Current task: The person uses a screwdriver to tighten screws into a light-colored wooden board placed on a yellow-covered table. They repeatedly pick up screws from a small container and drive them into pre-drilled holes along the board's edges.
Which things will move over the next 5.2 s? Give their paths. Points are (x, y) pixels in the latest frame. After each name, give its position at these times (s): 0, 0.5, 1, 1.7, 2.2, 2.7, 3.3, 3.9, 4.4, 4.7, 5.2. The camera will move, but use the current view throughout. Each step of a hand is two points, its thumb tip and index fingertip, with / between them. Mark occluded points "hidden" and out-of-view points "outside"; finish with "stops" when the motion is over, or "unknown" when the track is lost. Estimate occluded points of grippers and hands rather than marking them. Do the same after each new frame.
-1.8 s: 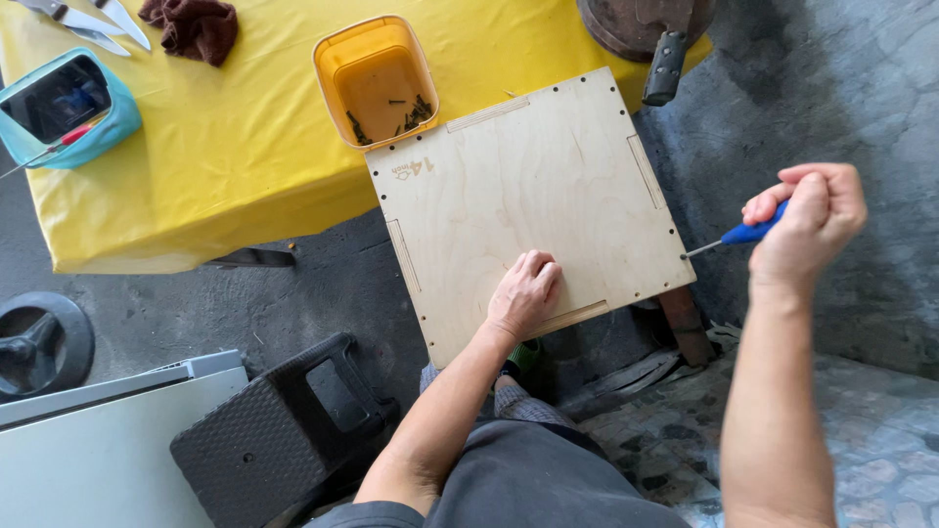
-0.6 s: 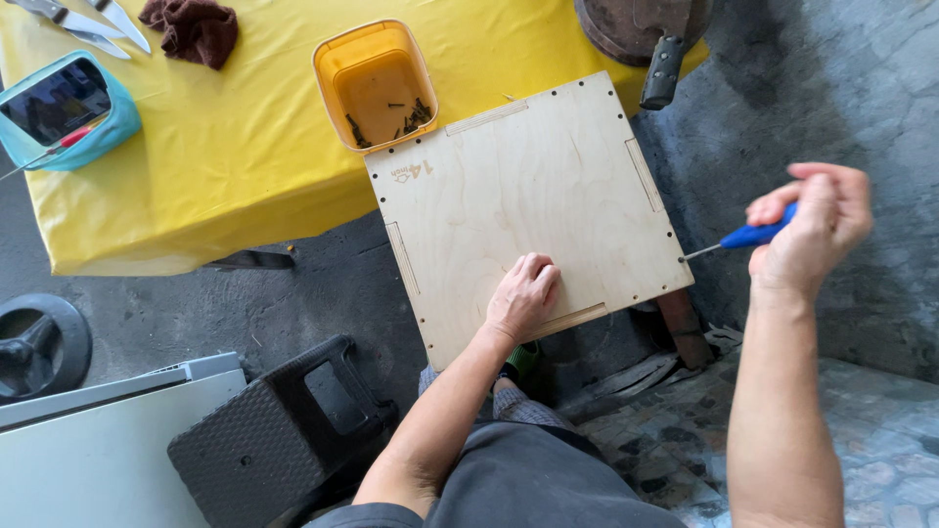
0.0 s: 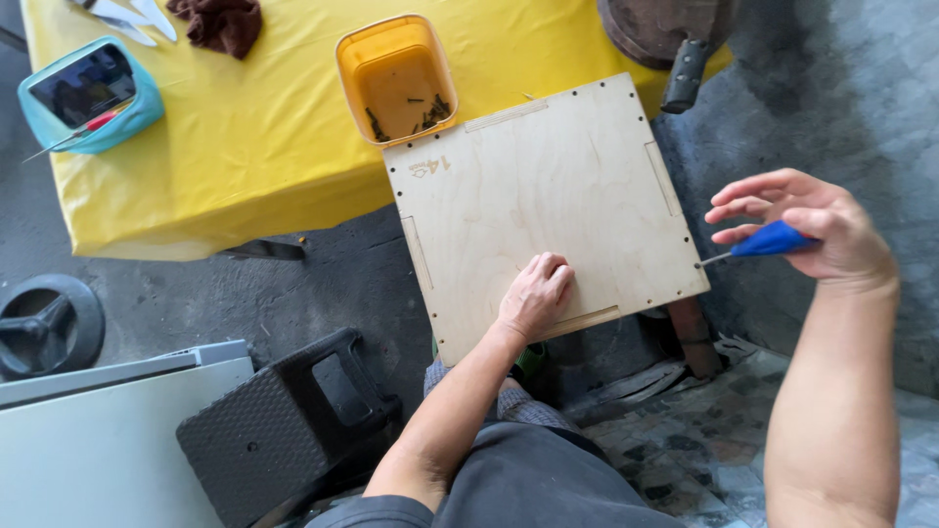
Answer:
blue screwdriver with red cap: (754, 245) (761, 243) (766, 238) (766, 236) (770, 248) (739, 241) (766, 240) (789, 238) (796, 236) (764, 248) (758, 239)
right hand: (788, 215)/(745, 192) (849, 188)/(811, 201) (807, 200)/(784, 180) (848, 194)/(809, 204) (825, 207)/(791, 215) (790, 193)/(766, 197) (864, 184)/(832, 186) (843, 196)/(810, 193) (875, 203)/(842, 220) (819, 202)/(792, 227) (833, 196)/(790, 199)

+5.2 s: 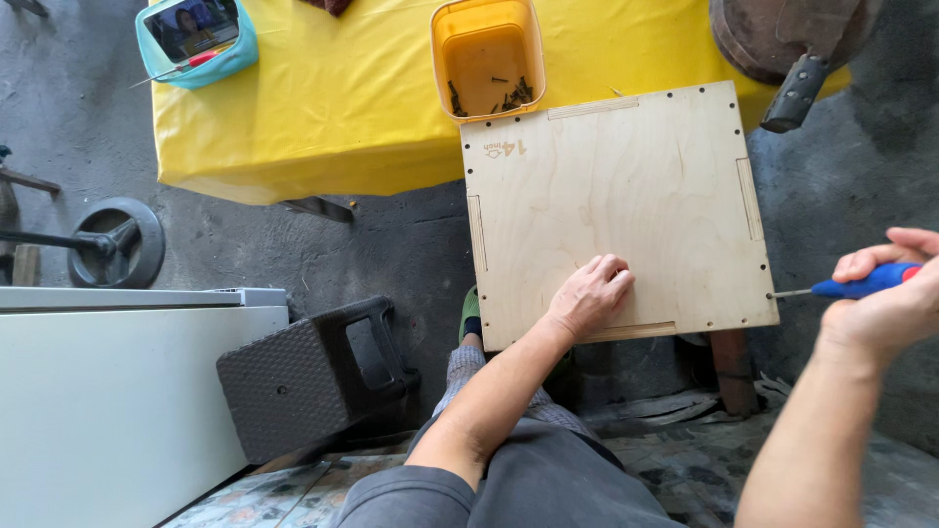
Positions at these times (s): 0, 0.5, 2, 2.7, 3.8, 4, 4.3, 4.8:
blue screwdriver with red cap: (838, 287) (820, 297) (823, 292) (829, 303) (830, 302) (853, 311) (834, 312) (823, 306)
right hand: (938, 256)/(886, 251) (865, 277)/(848, 271) (933, 255)/(895, 258) (902, 273)/(875, 281) (913, 275)/(874, 287) outside (900, 305)/(878, 302) (924, 280)/(880, 284)

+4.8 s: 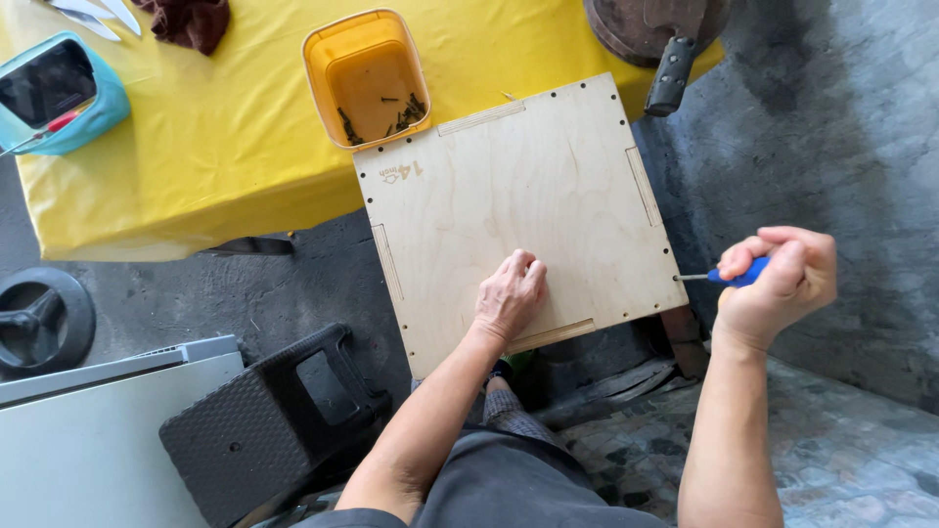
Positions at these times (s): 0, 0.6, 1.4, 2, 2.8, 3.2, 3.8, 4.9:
blue screwdriver with red cap: (720, 274) (654, 226) (599, 177) (717, 247) (854, 343) (846, 329) (810, 303) (760, 302)
small black screw: (676, 277) (695, 267) stops
left hand: (538, 275)/(537, 274) (539, 267)/(535, 257) (430, 105)/(435, 101) (531, 159)/(534, 154) (679, 286)/(685, 272) (682, 290)/(688, 275) (673, 295)/(688, 270) (586, 265)/(586, 244)
right hand: (797, 237)/(764, 245) (732, 183)/(706, 197) (627, 153)/(613, 153) (785, 233)/(755, 242) outside outside/(918, 324) (914, 283)/(880, 285) (837, 278)/(807, 280)

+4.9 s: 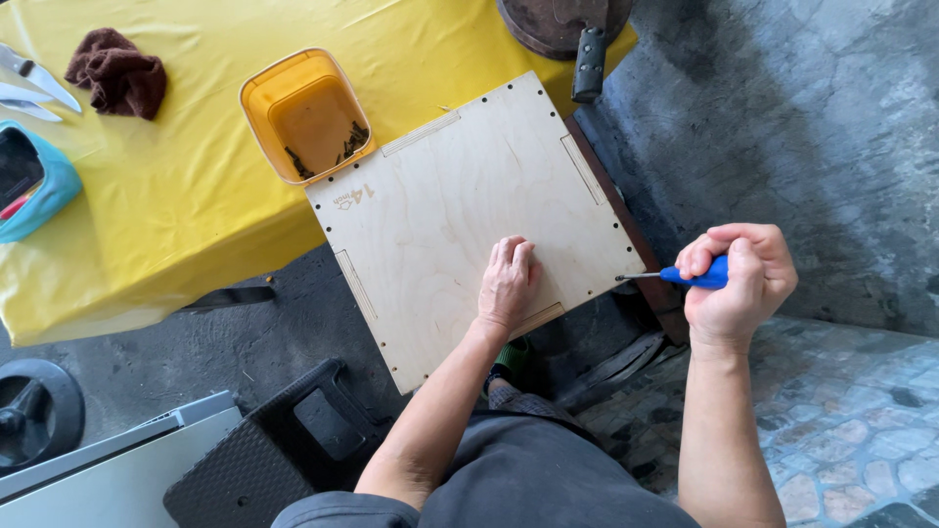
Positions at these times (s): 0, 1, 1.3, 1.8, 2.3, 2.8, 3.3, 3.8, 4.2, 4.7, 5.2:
blue screwdriver with red cap: (679, 274) (662, 258) (661, 264) (666, 270) (656, 263) (669, 263) (647, 251) (666, 252) (662, 249) (649, 244) (657, 253)
small black screw: (619, 279) (613, 281) (608, 282) (602, 286) (600, 288) (608, 283) (600, 283) (613, 277) stops
left hand: (535, 264)/(529, 245) (533, 261)/(530, 246) (532, 262)/(529, 246) (531, 262)/(530, 248) (526, 273)/(525, 259) stops
right hand: (740, 240)/(714, 246) (676, 235)/(684, 218) (696, 265)/(685, 221) (695, 245)/(694, 239) (691, 255)/(684, 226) (687, 219)/(697, 223) (662, 238)/(680, 205) (673, 218)/(689, 232) (684, 218)/(690, 214) (678, 230)/(675, 207) (671, 229)/(674, 236)

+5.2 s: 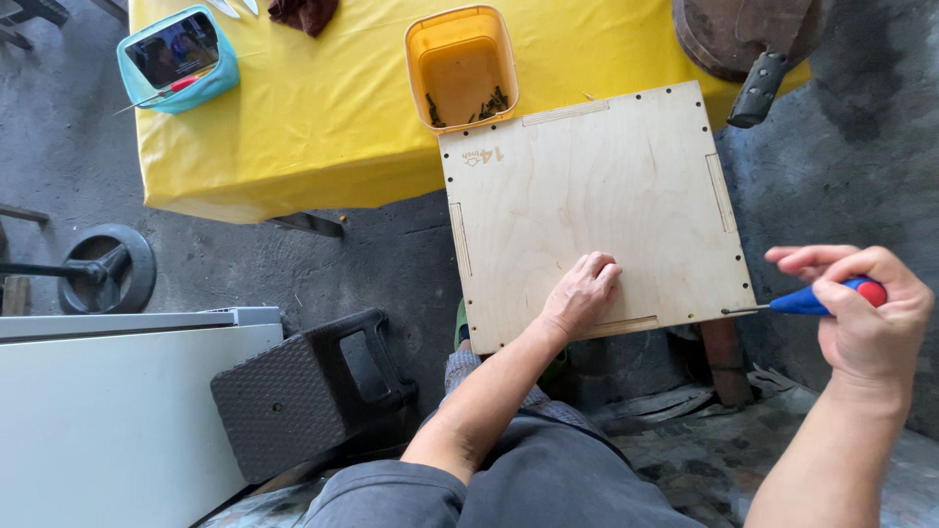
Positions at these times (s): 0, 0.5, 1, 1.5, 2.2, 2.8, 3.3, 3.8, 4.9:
right hand: (820, 282)/(824, 289) (853, 269)/(828, 257) (844, 275)/(834, 267) (837, 273)/(819, 255) (884, 261)/(852, 247) (856, 284)/(847, 275) (818, 278)/(792, 256) (853, 269)/(834, 264) (828, 289)/(794, 254)

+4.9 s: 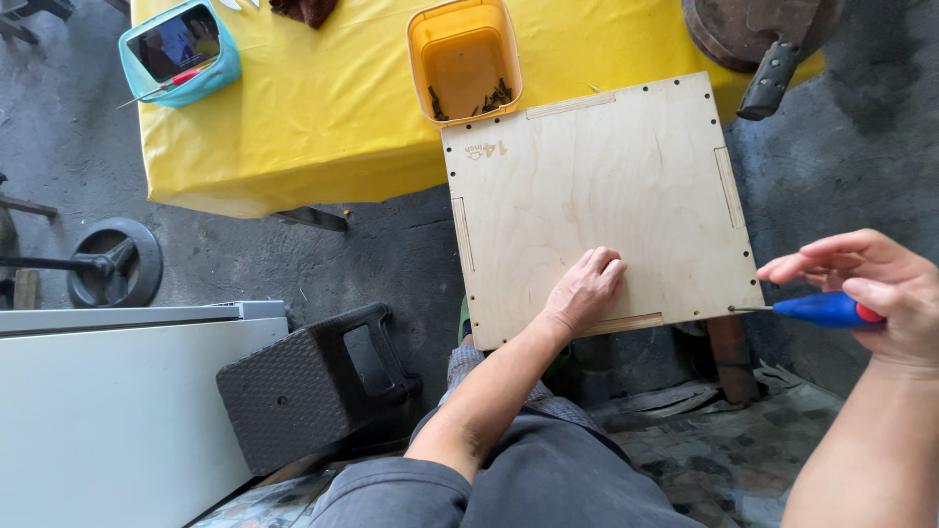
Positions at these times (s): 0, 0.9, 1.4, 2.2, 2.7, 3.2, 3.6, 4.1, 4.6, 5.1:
right hand: (844, 291)/(810, 255) (820, 289)/(803, 262) (924, 268)/(893, 271) (890, 253)/(870, 261) (846, 290)/(815, 270) (858, 283)/(828, 277) (873, 272)/(858, 271) (816, 292)/(791, 269) (864, 260)/(840, 278) (826, 297)/(784, 273)

